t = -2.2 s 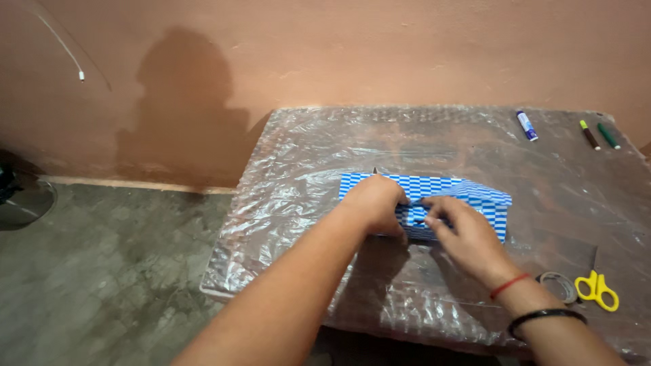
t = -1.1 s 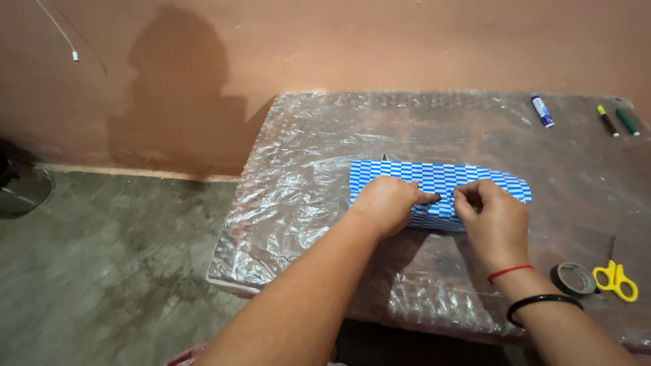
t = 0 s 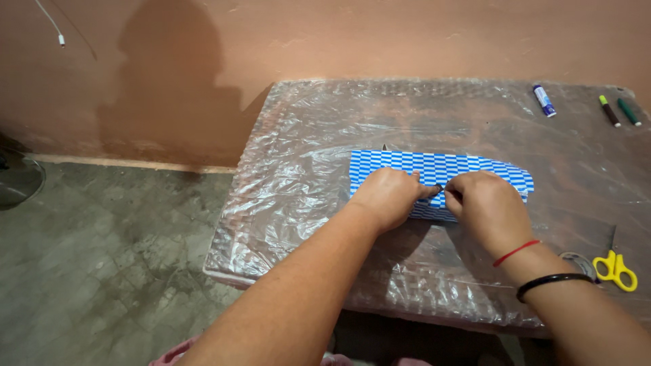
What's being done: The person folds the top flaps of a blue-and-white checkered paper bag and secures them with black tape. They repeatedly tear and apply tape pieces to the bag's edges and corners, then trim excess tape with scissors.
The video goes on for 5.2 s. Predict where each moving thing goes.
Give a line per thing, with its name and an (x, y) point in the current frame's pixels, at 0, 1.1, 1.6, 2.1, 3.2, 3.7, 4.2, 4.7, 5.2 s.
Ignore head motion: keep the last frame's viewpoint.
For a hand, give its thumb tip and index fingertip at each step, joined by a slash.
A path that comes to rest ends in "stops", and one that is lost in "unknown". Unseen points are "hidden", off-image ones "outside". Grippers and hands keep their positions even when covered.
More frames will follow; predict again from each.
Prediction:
left hand: (414, 194)/(439, 193) (412, 195)/(440, 189) (405, 200)/(421, 190) (404, 209)/(421, 183) (432, 197)/(428, 176) (534, 241)/(525, 219) (526, 255)/(531, 233) (478, 165)/(478, 139) (469, 162)/(439, 158)
right hand: (448, 196)/(452, 193) (471, 213)/(451, 186) (474, 218)/(452, 188) (500, 203)/(484, 174) (556, 202)/(539, 174) (581, 260)/(581, 239) (559, 280)/(560, 240) (501, 232)/(503, 249) (462, 218)/(450, 220)

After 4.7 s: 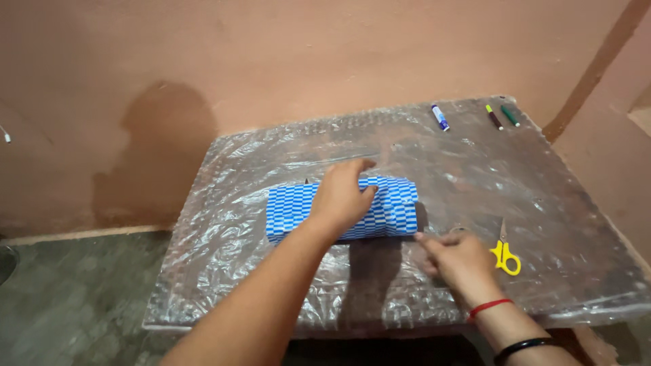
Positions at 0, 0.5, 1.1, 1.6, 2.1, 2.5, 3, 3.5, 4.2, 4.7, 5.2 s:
blue-and-white checkered paper package: (351, 211) (352, 211) (352, 224) (338, 224) stops
black tape roll: (457, 235) (457, 235) (457, 235) (451, 237) (429, 224) (442, 253) (448, 258) (462, 272) (467, 268) (472, 265) (470, 253)
left hand: (376, 187)/(373, 163) (383, 182)/(366, 182) (362, 189)/(348, 183) (422, 217)/(418, 206) (421, 237)/(423, 201) (423, 246)/(424, 217) (437, 264)/(422, 223) (437, 251)/(434, 238) (449, 240)/(448, 235) (443, 247)/(448, 236) (440, 224)/(434, 228)
right hand: (419, 242)/(430, 257) (384, 235)/(383, 238) (403, 218)/(407, 208) (460, 242)/(449, 223) (442, 229)/(428, 210) (443, 261)/(435, 219) (449, 266)/(447, 219) (454, 273)/(439, 235) (465, 268)/(447, 238) (472, 271)/(451, 234) (476, 269)/(458, 229)

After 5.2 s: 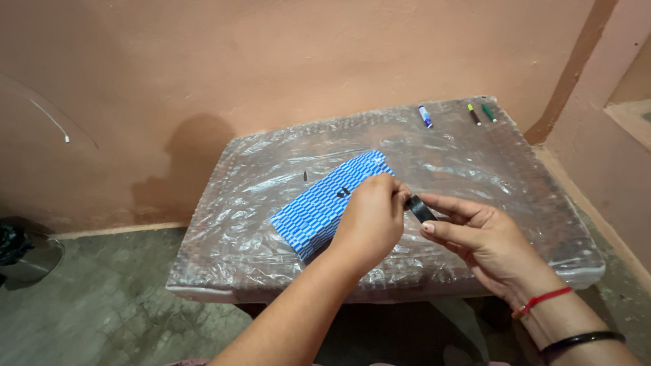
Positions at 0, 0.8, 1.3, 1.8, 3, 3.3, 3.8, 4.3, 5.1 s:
black tape roll: (421, 210) (436, 209) (429, 216) (424, 224) (418, 244) stops
small black tape piece: hidden hidden (402, 183) (402, 184) (392, 200) (393, 203) (384, 198) (341, 158) (327, 135)
left hand: (402, 192)/(400, 197) (421, 199)/(421, 199) (393, 184)/(402, 188) (394, 187)/(398, 197) (385, 197)/(394, 204) (388, 201)/(398, 209) (376, 200)/(383, 203) (339, 158)/(326, 175) (322, 135)/(331, 159)
right hand: (433, 228)/(422, 200) (445, 225)/(432, 194) (443, 235)/(426, 201) (437, 231)/(431, 214) (406, 217)/(394, 213) (410, 211)/(398, 205) (404, 205)/(391, 205) (373, 206)/(388, 212) (369, 192)/(379, 183)

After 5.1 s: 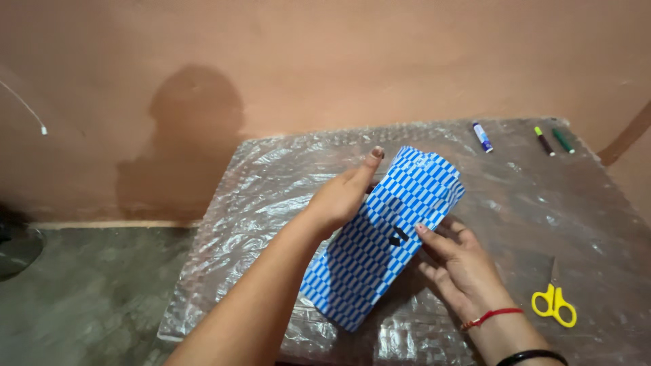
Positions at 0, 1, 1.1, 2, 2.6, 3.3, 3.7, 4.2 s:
blue-and-white checkered paper package: (384, 234) (392, 245) (390, 244) (390, 248) (393, 253) (393, 254) stops
small black tape piece: (377, 153) (336, 214) (334, 214) (355, 210) (412, 297) (394, 219) stops
left hand: (376, 154)/(374, 180) (328, 213)/(353, 199) (328, 214)/(354, 200) (353, 206)/(379, 204) (408, 306)/(391, 217) (392, 223)/(391, 223) (399, 216)/(392, 213) (396, 217)/(385, 208)
right hand: (424, 231)/(432, 216) (434, 250)/(467, 193) (435, 248)/(467, 194) (434, 257)/(434, 205) (437, 243)/(433, 206) (426, 236)/(430, 218) (425, 223)/(428, 215) (420, 218)/(452, 193)

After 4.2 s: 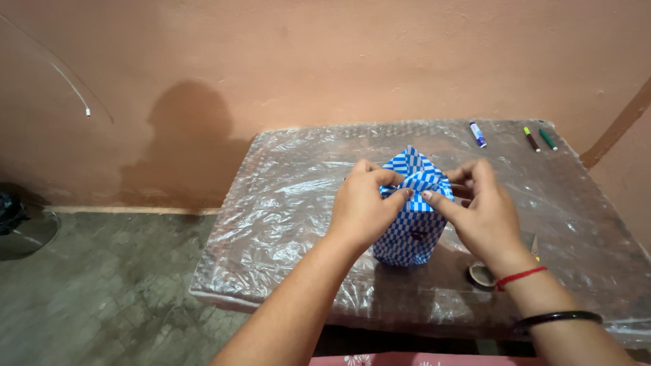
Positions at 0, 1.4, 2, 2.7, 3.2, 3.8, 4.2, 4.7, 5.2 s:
small black tape piece: (408, 193) hidden hidden hidden (408, 210) (413, 213) (416, 211) stops
left hand: (408, 191)/(398, 185) (410, 231)/(413, 189) (400, 216)/(415, 190) (405, 207)/(419, 184) (406, 213)/(419, 182) (410, 213)/(417, 181) stops
right hand: (426, 193)/(454, 174) (439, 202)/(432, 189) (428, 221)/(428, 198) (429, 219)/(428, 209) (424, 213)/(413, 208) (429, 219)/(416, 210) (434, 216)/(421, 209) (432, 211)/(421, 206) (437, 208)/(427, 211)

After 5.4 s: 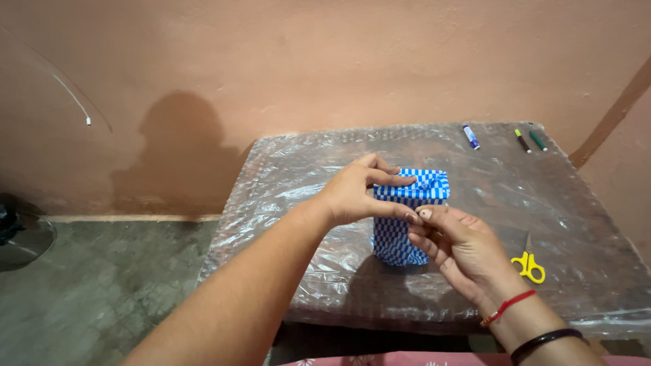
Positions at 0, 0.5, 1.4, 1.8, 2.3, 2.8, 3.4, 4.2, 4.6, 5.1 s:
small black tape piece: (417, 216) (431, 204) (420, 180) (414, 183) (412, 187) (415, 184) hidden hidden hidden hidden
left hand: (405, 220)/(410, 183) (403, 215)/(414, 185) (399, 200)/(409, 184) (401, 199)/(409, 183) (401, 199)/(409, 184) (400, 202)/(410, 181) (403, 204)/(409, 176) (402, 205)/(411, 185) (400, 206)/(408, 185) (390, 213)/(402, 172)
right hand: (430, 211)/(421, 215) (450, 203)/(438, 210) (426, 179)/(430, 177) (415, 191)/(423, 188) (413, 200)/(421, 194) (424, 208)/(420, 182) (420, 215)/(415, 191) (424, 221)/(415, 194) (442, 211)/(442, 176) (449, 213)/(463, 169)

